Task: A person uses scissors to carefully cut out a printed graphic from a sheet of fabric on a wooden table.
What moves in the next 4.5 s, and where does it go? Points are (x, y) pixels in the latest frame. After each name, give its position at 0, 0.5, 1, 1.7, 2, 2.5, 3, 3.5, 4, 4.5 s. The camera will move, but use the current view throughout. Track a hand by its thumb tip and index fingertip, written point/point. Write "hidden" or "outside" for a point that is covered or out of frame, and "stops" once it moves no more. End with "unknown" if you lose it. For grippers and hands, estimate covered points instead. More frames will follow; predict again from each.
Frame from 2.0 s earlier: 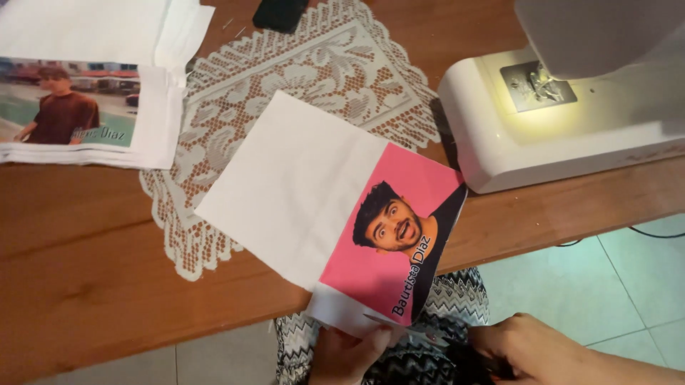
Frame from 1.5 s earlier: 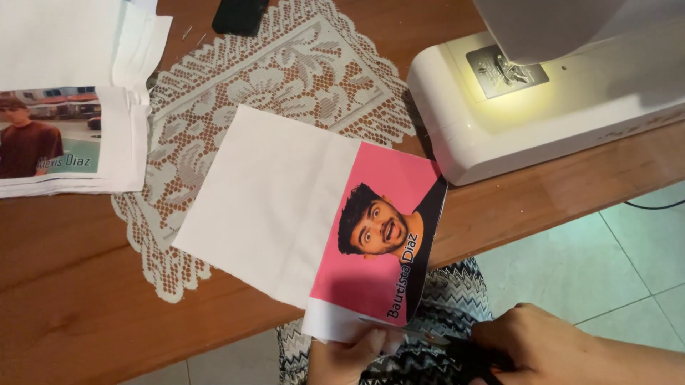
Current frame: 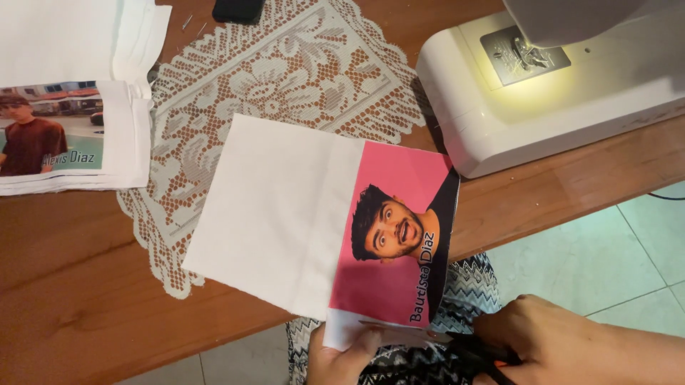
black-handled scissors: (441, 338) (438, 335) (432, 334) (425, 329) (426, 330) (422, 332) (419, 333) (415, 333) (415, 332) (403, 332)
white fabric with pink portrait print: (325, 227) (326, 228) (331, 228) (332, 231) (333, 231) (339, 232) (343, 236) (331, 243) stops
left hand: (380, 328)/(379, 310) (381, 333)/(381, 323) (387, 332)/(377, 335) (362, 327)/(365, 310) (357, 329)/(358, 308) (366, 330)/(363, 317) (375, 335)/(374, 330) (374, 340)/(379, 317) (350, 339)/(359, 342) (360, 336)/(373, 343)
right hand: (472, 376)/(512, 355) (474, 372)/(507, 353) (460, 372)/(499, 350) (453, 366)/(487, 346) (448, 373)/(491, 344) (449, 374)/(494, 342) (448, 378)/(484, 344) (442, 379)/(478, 344) (444, 370)/(485, 337) (432, 371)/(472, 340)

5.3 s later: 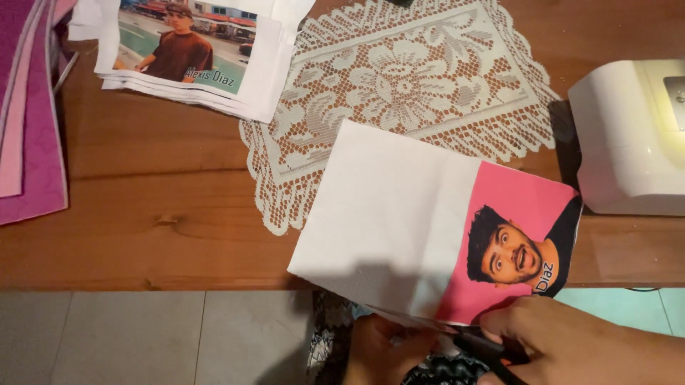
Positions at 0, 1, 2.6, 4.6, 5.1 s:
black-handled scissors: (449, 332) (441, 328) (412, 320) (359, 319) (348, 319)
right hand: (475, 382)/(519, 358) (491, 363)/(510, 352) (437, 354)/(466, 338) (384, 352)/(428, 332) (368, 351)/(409, 329)

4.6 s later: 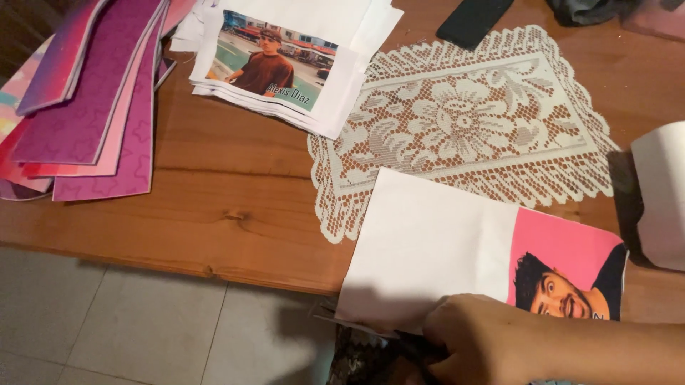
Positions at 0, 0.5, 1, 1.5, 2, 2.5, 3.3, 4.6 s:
black-handled scissors: (394, 336) (381, 335) (373, 347) (398, 187) (501, 223) (598, 260) (529, 262) (557, 238)
white fabric with pink portrait print: hidden hidden (474, 262) (445, 244) (450, 221) (459, 218) (466, 209) (514, 254)
right hand: (416, 372)/(463, 360) (399, 369)/(440, 354) (417, 357)/(405, 349) (436, 212)/(439, 189) (515, 267)/(519, 227) (561, 295)/(567, 259) (520, 305)/(516, 287) (632, 287)/(646, 277)

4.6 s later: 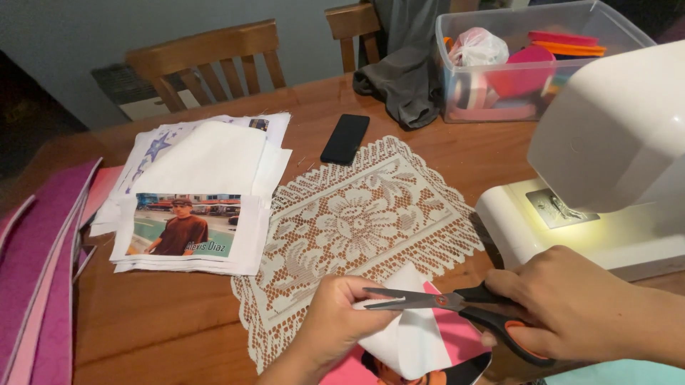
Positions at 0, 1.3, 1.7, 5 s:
black-handled scissors: (452, 303) (443, 306) (439, 292) (452, 369)
white fabric with pink portrait print: (412, 337) (414, 339) (417, 342) (348, 320)
left hand: (401, 312)/(406, 300) (402, 318)/(404, 315) (401, 311)/(406, 300) (394, 298)/(396, 303)
right hand: (515, 327)/(520, 315) (491, 332)/(502, 312) (484, 309)/(498, 300) outside/(451, 383)

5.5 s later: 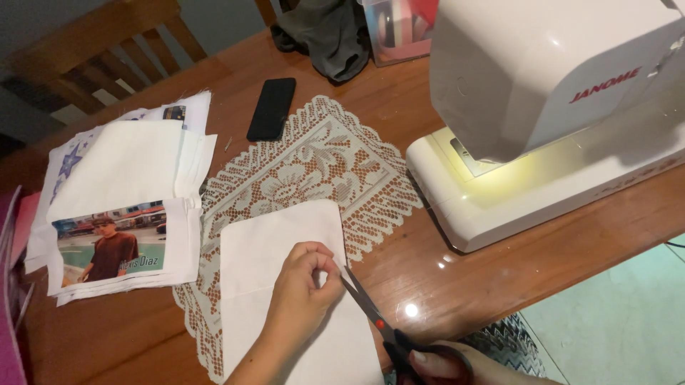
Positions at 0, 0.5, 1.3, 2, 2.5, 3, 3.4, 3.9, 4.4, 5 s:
black-handled scissors: (387, 332) (365, 305) (369, 297) (497, 295) (518, 309) (533, 296) (524, 306) (514, 310) (518, 293) (371, 313)
right hand: (414, 346)/(392, 350) (381, 321)/(379, 349) (384, 309)/(370, 331) (510, 345)/(494, 329) (501, 354)/(506, 348) (527, 342)/(516, 337) (514, 355)/(508, 332) (507, 362)/(501, 335) (511, 338)/(505, 316) (376, 378)/(380, 344)

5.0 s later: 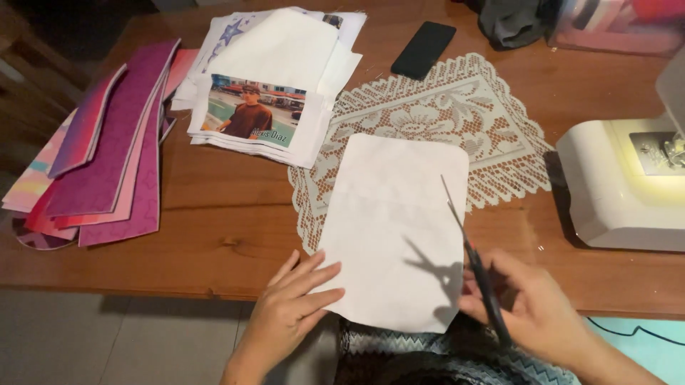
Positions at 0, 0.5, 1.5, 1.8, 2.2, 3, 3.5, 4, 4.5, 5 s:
black-handled scissors: (473, 257) (488, 214) (537, 193) outside (474, 40) (551, 222) (431, 273) (425, 245) (359, 134) (316, 115)
white fabric with pink portrait print: (394, 227) (409, 234) (411, 234) (432, 231) (407, 205) (414, 207) (410, 213) stops
left hand: (332, 303)/(345, 289) (389, 250)/(384, 247) (361, 260)/(352, 260) (334, 169)/(318, 175) (366, 96)/(361, 87) (441, 271)/(459, 222) (342, 120)/(352, 112) (336, 133)/(356, 117) (367, 142)/(381, 154) (323, 120)/(322, 129)
right hand: (458, 309)/(468, 286) (471, 266)/(488, 255) (511, 275)/(522, 257) (583, 166)/(607, 132) (500, 92)/(507, 75) (537, 262)/(556, 230) (478, 282)/(469, 259) (470, 263)/(465, 239) (381, 174)/(380, 160) (358, 230)/(347, 221)

